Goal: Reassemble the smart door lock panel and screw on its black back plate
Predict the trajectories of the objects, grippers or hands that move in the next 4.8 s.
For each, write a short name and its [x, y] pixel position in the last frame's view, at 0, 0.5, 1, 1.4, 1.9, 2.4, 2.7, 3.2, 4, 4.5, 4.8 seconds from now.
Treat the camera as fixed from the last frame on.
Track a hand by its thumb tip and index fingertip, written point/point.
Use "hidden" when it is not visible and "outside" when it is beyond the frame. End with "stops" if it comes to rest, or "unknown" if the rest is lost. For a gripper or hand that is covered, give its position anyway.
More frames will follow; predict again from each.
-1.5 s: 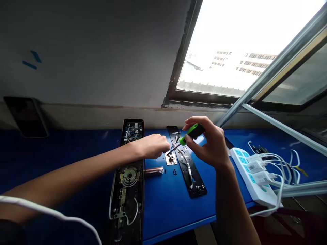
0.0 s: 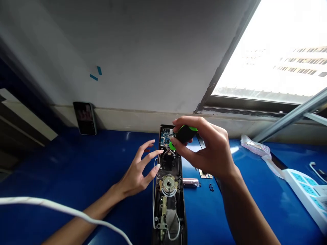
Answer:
green and black screwdriver: [180, 138] [181, 138] [178, 141] [177, 148] [178, 145] [181, 141] [180, 142] [181, 146] [187, 148] [186, 147] [195, 144]
left hand: [157, 166]/[162, 152] [159, 168]/[163, 150] [162, 168]/[159, 147] [162, 170]/[160, 149] [162, 171]/[160, 150] [162, 170]/[162, 150] [161, 167]/[163, 151] stops
right hand: [177, 140]/[174, 126] [166, 141]/[172, 128] [172, 144]/[166, 136] [173, 154]/[163, 142] [170, 149]/[167, 140] [173, 144]/[167, 128] [174, 145]/[164, 130] [174, 149]/[167, 135] [181, 149]/[174, 139] [178, 150]/[172, 137] [190, 148]/[183, 137]

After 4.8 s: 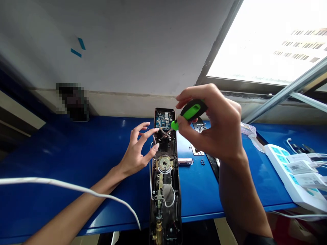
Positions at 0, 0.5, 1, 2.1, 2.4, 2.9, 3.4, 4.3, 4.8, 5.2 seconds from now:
green and black screwdriver: [187, 114] [244, 111] [256, 123] [240, 121] [233, 113] [197, 114] [194, 116] [190, 122] [193, 121] [196, 118]
small black screw: [158, 140] hidden hidden hidden [190, 147] [190, 147] [190, 147] hidden hidden hidden
left hand: [156, 145]/[158, 130] [188, 139]/[185, 144] [189, 142]/[192, 146] [188, 143]/[189, 147] [190, 130]/[193, 131] [164, 139]/[174, 139] [165, 139]/[172, 139] [166, 143]/[173, 140] [166, 142]/[169, 119] [166, 138]/[169, 125]
right hand: [183, 120]/[176, 107] [233, 115]/[235, 96] [248, 124]/[242, 109] [235, 126]/[227, 112] [226, 119]/[223, 98] [193, 117]/[189, 104] [190, 121]/[186, 108] [183, 129]/[178, 117] [184, 128]/[181, 115] [187, 121]/[184, 108]

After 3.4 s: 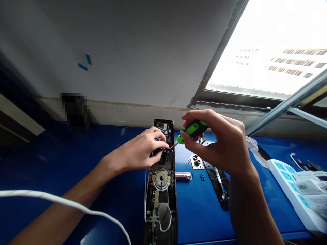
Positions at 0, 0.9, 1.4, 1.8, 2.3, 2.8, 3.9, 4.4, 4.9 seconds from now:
green and black screwdriver: [191, 131] [187, 137] [190, 136] [193, 133] [191, 135] [191, 134] [194, 137] [193, 135] [193, 134]
left hand: [162, 152]/[170, 152] [164, 156]/[171, 152] [164, 154]/[168, 131] [164, 151]/[167, 136] [163, 151]/[166, 140] [162, 151]/[166, 141] stops
right hand: [187, 136]/[182, 123] [180, 144]/[175, 132] [181, 142]/[178, 130] [184, 136]/[181, 123] [187, 139]/[178, 121] [181, 139]/[178, 124] [186, 139]/[177, 127] [188, 141]/[179, 121] [182, 138]/[180, 122]

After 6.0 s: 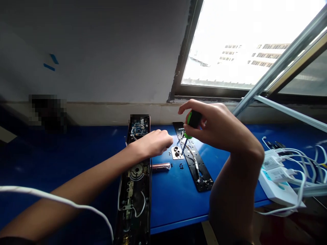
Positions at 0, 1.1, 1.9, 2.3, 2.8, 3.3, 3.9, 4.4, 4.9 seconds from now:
green and black screwdriver: [191, 125] [194, 128] [159, 101] [147, 104] [148, 105] [154, 111] [147, 113] [151, 112] [150, 112]
left hand: [163, 147]/[162, 152] [168, 150]/[169, 155] [141, 138]/[146, 135] [140, 140]/[147, 136] [140, 141]/[147, 136] [141, 142]/[147, 136] [142, 144]/[146, 124] stops
right hand: [189, 127]/[179, 115] [191, 132]/[182, 122] [157, 104]/[158, 84] [145, 113]/[139, 91] [147, 113]/[139, 89] [145, 111]/[148, 104] [143, 120]/[132, 105] [148, 118]/[141, 99] [148, 117]/[136, 97]

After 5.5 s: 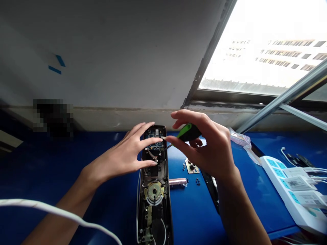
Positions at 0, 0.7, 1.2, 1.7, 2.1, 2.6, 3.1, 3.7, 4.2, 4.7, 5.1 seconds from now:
green and black screwdriver: [186, 133] [187, 132] [223, 132] [222, 141] [226, 140] [221, 139] [198, 126] [151, 134] [154, 142] stops
small black screw: hidden hidden [168, 155] [175, 160] [179, 162] [185, 165] [185, 165] hidden hidden hidden hidden
left hand: [157, 164]/[163, 140] [159, 162]/[165, 144] [167, 156]/[168, 157] [181, 158]/[183, 164] [182, 162]/[182, 167] [183, 158]/[182, 163] [147, 145]/[151, 144] [140, 154]/[148, 152] [144, 147]/[145, 141] [146, 150]/[146, 141] [145, 150]/[148, 142]
right hand: [174, 138]/[172, 117] [181, 135]/[175, 123] [214, 135]/[219, 122] [220, 146]/[209, 132] [224, 146]/[214, 132] [220, 145]/[210, 133] [188, 131]/[208, 106] [149, 142]/[145, 116] [145, 148]/[140, 136] [143, 147]/[142, 137] [150, 150]/[142, 138]

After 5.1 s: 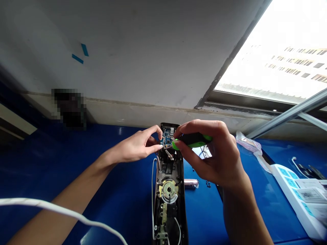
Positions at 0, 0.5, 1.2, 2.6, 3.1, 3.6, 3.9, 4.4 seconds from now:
green and black screwdriver: [189, 141] [189, 138] [191, 138] [191, 137] [190, 138] [192, 138] [193, 137] [259, 130]
left hand: [162, 147]/[164, 140] [162, 147]/[162, 142] [162, 148]/[161, 144] [163, 146]/[161, 145] [163, 146]/[162, 145] [162, 146]/[162, 145] [162, 146]/[162, 145] [180, 150]/[179, 151]
right hand: [180, 147]/[180, 134] [178, 144]/[180, 130] [180, 144]/[183, 122] [182, 143]/[187, 121] [178, 144]/[186, 124] [181, 142]/[188, 126] [181, 142]/[186, 126] [235, 134]/[276, 107]

